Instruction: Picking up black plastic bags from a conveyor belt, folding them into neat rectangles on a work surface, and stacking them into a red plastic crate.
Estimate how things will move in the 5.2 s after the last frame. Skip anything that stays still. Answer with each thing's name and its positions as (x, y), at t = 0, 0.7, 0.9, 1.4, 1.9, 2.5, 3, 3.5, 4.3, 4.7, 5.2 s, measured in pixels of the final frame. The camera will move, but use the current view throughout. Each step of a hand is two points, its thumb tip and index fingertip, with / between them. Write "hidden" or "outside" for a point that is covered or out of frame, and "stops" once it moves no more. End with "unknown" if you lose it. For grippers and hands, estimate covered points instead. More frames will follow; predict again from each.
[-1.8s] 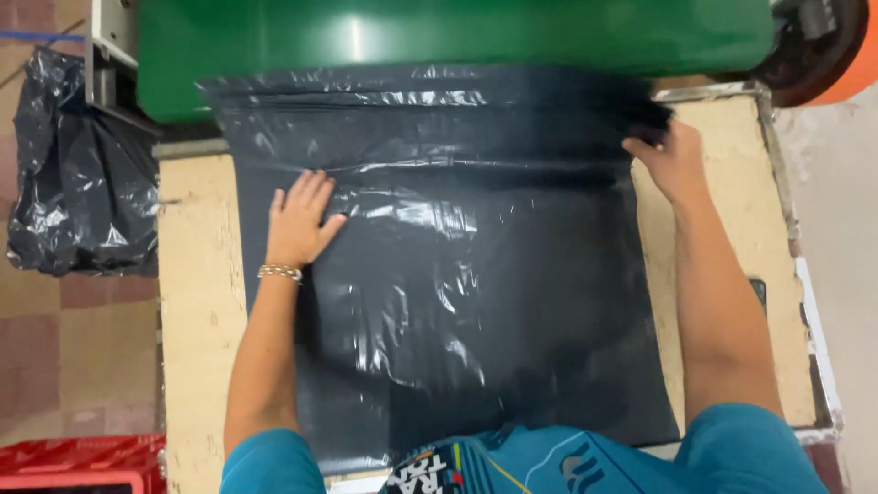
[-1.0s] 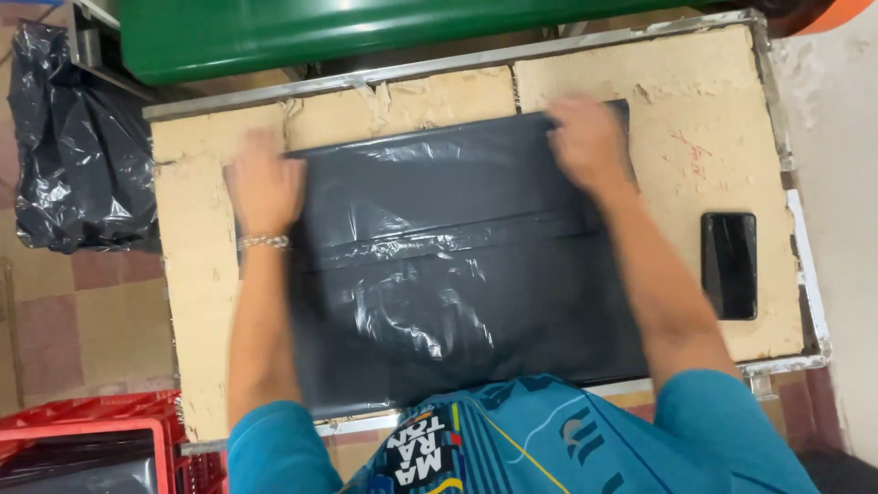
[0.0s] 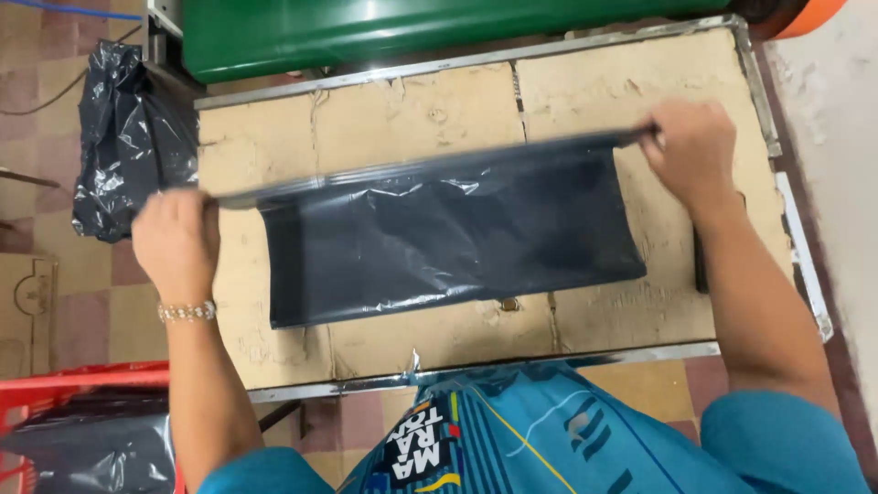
black plastic bag: (446, 233) (445, 258) (438, 255) (437, 256) (437, 248) (451, 298) (529, 269) (517, 275) outside outside outside
left hand: (205, 196)/(206, 203) (351, 316)/(336, 294) (430, 300)/(411, 262) (410, 247)/(390, 221) (342, 290)/(306, 245) (422, 263)/(428, 270) (433, 240)/(428, 245) (515, 220)/(506, 196) outside outside outside
right hand: (646, 131)/(643, 130) (523, 299)/(535, 268) (422, 315)/(419, 261) (465, 240)/(481, 197) (544, 219)/(586, 186) (419, 339)/(416, 327) (504, 334)/(504, 331) (540, 327)/(564, 316) (236, 440)/(223, 415) outside outside

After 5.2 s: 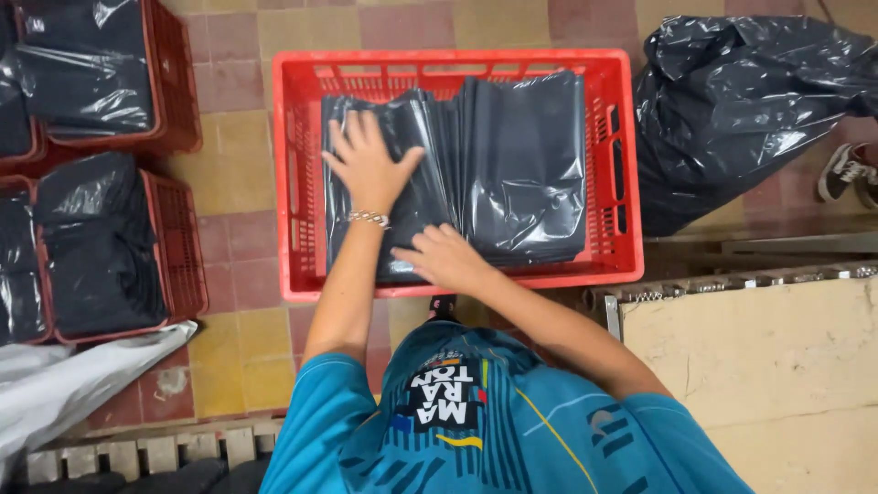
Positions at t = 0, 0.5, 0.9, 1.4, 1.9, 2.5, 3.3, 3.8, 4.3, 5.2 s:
black plastic bag: (391, 185) (389, 184) (405, 199) (514, 229) hidden hidden hidden hidden hidden hidden
left hand: (414, 155)/(365, 114) (446, 149)/(388, 112) (455, 148)/(401, 112) (677, 350)/(689, 323) outside/(784, 490) outside/(766, 493) stops
right hand: (416, 265)/(397, 250) (418, 261)/(399, 261) (492, 289)/(477, 288) outside/(687, 480) outside outside outside outside outside outside

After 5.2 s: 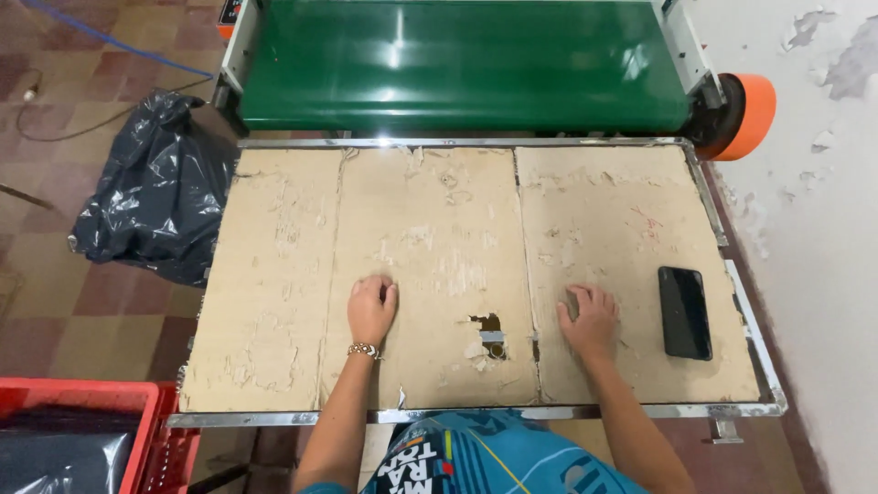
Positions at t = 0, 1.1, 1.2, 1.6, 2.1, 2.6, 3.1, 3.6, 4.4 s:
black plastic bag: outside outside outside outside outside outside outside (425, 83) (428, 274)
left hand: (393, 287)/(390, 287) (398, 288)/(391, 292) (398, 287)/(392, 291) (397, 282)/(392, 287) (430, 213)/(427, 219) (423, 149)/(426, 159) (403, 118)/(416, 124) (396, 150)/(392, 154) (248, 343)/(244, 340)
right hand: (562, 304)/(571, 290) (560, 303)/(569, 289) (559, 303)/(569, 289) (558, 301)/(569, 287) (558, 306)/(568, 289) (560, 307)/(570, 289) (560, 308)/(569, 291) (572, 280)/(579, 277) (565, 287)/(579, 273)

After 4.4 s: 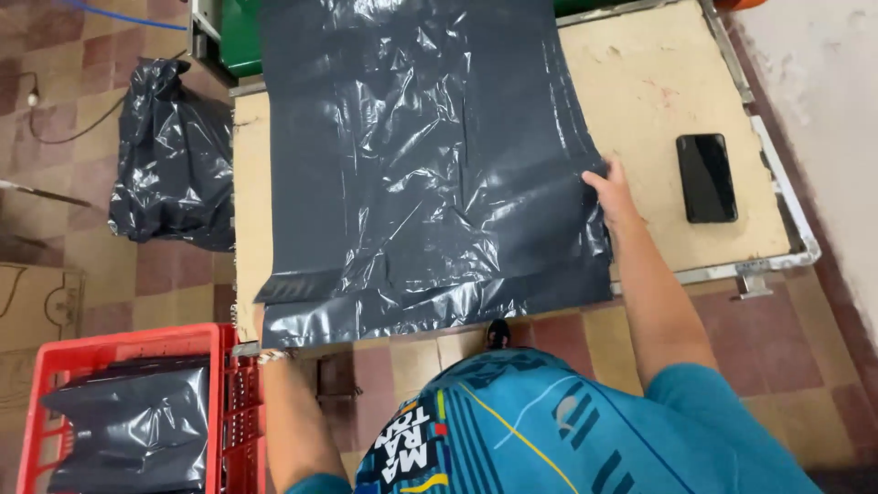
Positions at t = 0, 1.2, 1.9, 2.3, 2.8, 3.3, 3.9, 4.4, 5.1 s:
black plastic bag: (425, 158) (416, 178) (359, 387) (426, 172) (420, 127) (405, 151) (393, 150) (400, 135) (415, 98)
left hand: (281, 272)/(278, 273) (292, 262)/(284, 265) (153, 482)/(153, 455) (172, 124)/(166, 118) (292, 279)/(274, 289) (283, 293)/(281, 300) (379, 290)/(352, 257) (400, 183)/(377, 152) (383, 124)/(366, 99)
right hand: (576, 170)/(590, 153) (566, 211)/(578, 184) (761, 339)/(740, 316) (727, 42)/(657, 10) (591, 226)/(610, 225) (609, 231)/(621, 235) (499, 273)/(503, 231) (465, 186)/(462, 149) (518, 36)/(559, 1)

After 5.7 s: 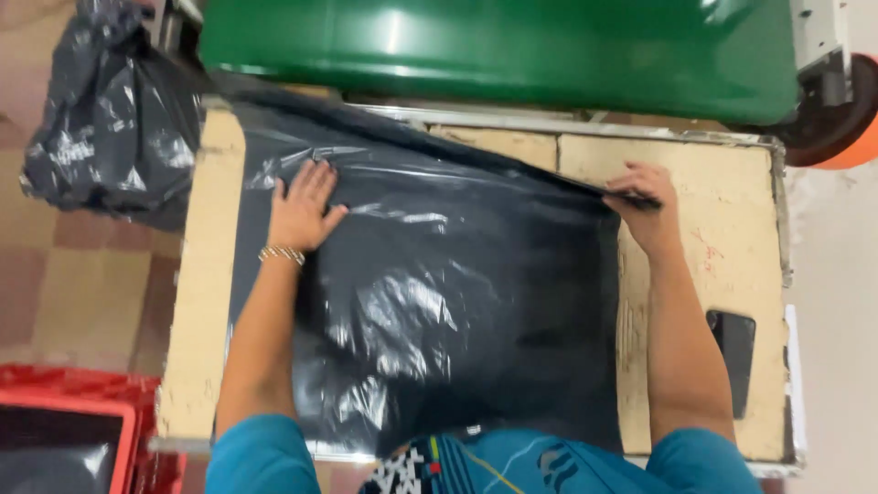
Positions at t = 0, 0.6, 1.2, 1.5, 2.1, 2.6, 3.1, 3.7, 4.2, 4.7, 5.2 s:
black plastic bag: (432, 281) (423, 315) (429, 316) (418, 303) (421, 370) (425, 375) (436, 365) (432, 354) (425, 372) (451, 390) (504, 397)
left hand: (345, 209)/(334, 174) (215, 203)/(208, 195) (280, 195)/(271, 187) (234, 173)/(219, 170) (247, 399)/(250, 390) (413, 392)/(411, 349) (417, 328)/(411, 292) (304, 326)/(261, 287) (312, 407)/(308, 402) (404, 296)/(412, 339) (420, 337)/(411, 333)
right hand: (600, 195)/(609, 188) (626, 233)/(612, 225) (576, 207)/(582, 202) (622, 175)/(626, 175) (597, 407)/(582, 400) (402, 396)/(419, 348) (461, 338)/(488, 296) (564, 317)/(609, 295) (345, 412)/(361, 372) (463, 376)/(454, 377) (481, 428)/(476, 422)

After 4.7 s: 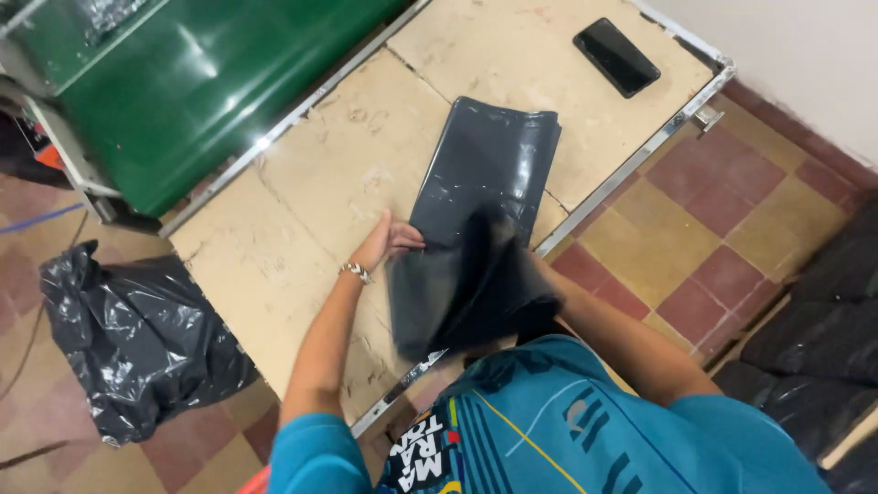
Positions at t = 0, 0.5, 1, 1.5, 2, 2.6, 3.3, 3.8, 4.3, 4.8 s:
black plastic bag: (473, 233) (490, 191) (489, 186) (377, 261) outside outside outside outside outside outside
left hand: (386, 208)/(423, 236) (421, 221)/(416, 231) (452, 145)/(438, 137) (342, 341)/(320, 339) outside outside outside outside outside (430, 274)/(408, 264)
right hand: (491, 243)/(487, 251) (517, 236)/(519, 248) (539, 176)/(550, 164) (437, 266)/(422, 249) outside outside outside outside (390, 371)/(381, 362) (482, 217)/(469, 212)

